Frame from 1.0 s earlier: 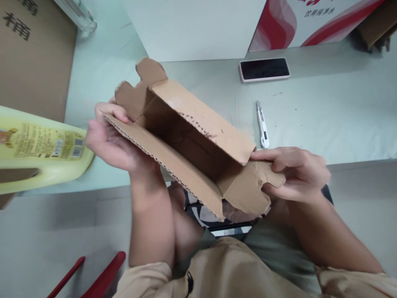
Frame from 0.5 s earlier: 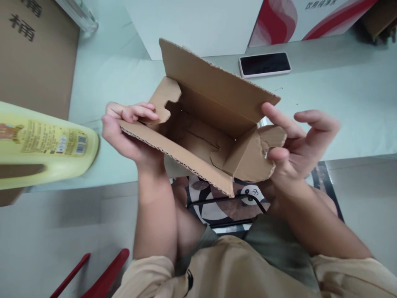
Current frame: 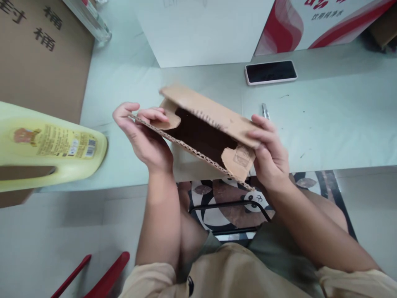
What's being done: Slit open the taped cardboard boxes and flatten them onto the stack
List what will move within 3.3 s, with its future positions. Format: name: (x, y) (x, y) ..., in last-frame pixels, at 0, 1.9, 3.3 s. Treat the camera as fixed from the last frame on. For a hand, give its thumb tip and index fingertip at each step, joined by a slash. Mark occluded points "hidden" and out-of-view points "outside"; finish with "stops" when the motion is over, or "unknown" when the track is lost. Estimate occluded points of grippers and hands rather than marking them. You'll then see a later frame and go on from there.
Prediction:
small brown cardboard box with torn seam: (198, 137) (220, 137) (244, 142)
left hand: (118, 113)/(138, 113) (191, 110)/(183, 103) (213, 125)/(208, 106)
right hand: (255, 146)/(247, 133) (257, 157)/(241, 135) (286, 137)/(267, 119)

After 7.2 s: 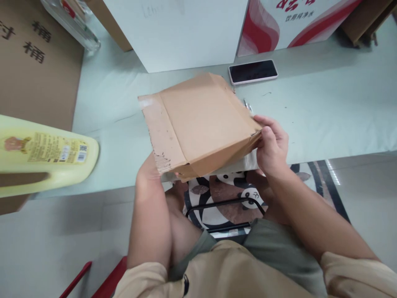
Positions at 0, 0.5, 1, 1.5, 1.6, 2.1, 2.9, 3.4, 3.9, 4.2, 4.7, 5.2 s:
small brown cardboard box with torn seam: (200, 126) (203, 133) (196, 128) (193, 119) (194, 123) (190, 107) (192, 113) (216, 137) (217, 138) (220, 151) (222, 157) (225, 155)
right hand: (262, 128)/(253, 119) (264, 127)/(259, 119) (274, 120)/(269, 109) (249, 127)/(246, 131) (246, 127)/(244, 130) (259, 124)/(257, 117) (260, 123)/(254, 127) (254, 136)/(246, 130) (254, 146)/(245, 131) (243, 143)/(251, 141) unknown

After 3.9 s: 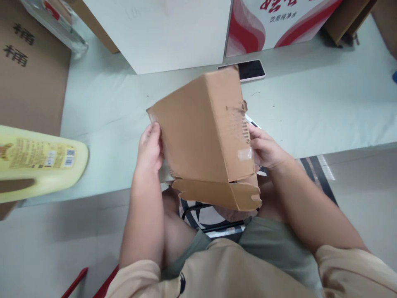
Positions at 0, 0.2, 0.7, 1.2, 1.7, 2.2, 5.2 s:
small brown cardboard box with torn seam: (205, 139) (209, 152) (212, 158) (214, 155) (170, 97) (179, 101) hidden
left hand: (158, 119)/(163, 124) (170, 127)/(171, 128) (174, 127)/(174, 128) (182, 134)/(177, 129) (123, 120)/(128, 116) (130, 119)/(132, 111) (184, 119)/(186, 132)
right hand: (240, 146)/(232, 132) (229, 143)/(239, 141) unknown

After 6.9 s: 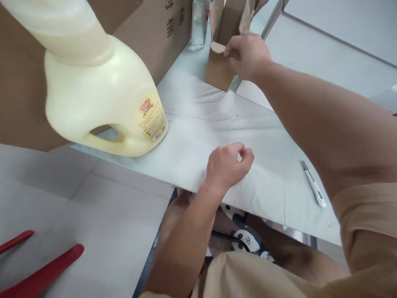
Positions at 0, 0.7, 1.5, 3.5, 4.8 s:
small brown cardboard box with clear tape: (228, 46) (295, 164) (308, 167) (294, 184) (299, 190)
white utility knife: (313, 185) (313, 185) (313, 185) (313, 185) outside
left hand: (248, 151)/(239, 164) (276, 138)/(256, 117) (302, 152)/(278, 128) unknown
right hand: (235, 57)/(226, 54) (363, 230)/(373, 239) (360, 202)/(381, 183) (332, 222)/(321, 209) outside

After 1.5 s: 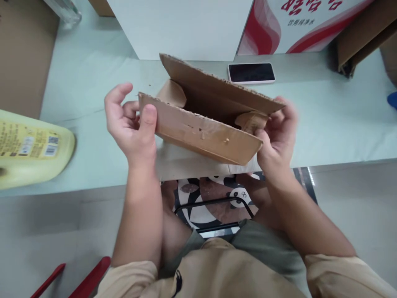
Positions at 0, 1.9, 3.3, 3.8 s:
small brown cardboard box with clear tape: (208, 116) (190, 143) (216, 143) (215, 142)
white utility knife: (251, 123) (251, 123) (239, 131) (248, 141)
right hand: (257, 131)/(270, 100) (227, 165)/(214, 158) (258, 181)/(241, 139) (243, 148)/(229, 137)

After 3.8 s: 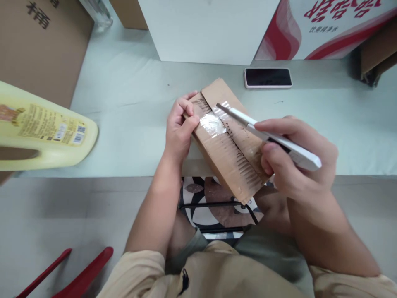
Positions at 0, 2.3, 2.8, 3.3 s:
small brown cardboard box with clear tape: (230, 141) (177, 147) (218, 122) (229, 104)
white utility knife: (270, 137) (260, 120) hidden hidden
right hand: (264, 145)/(250, 133) (242, 149)/(233, 148) (246, 155)/(241, 127) (231, 145)/(246, 127)

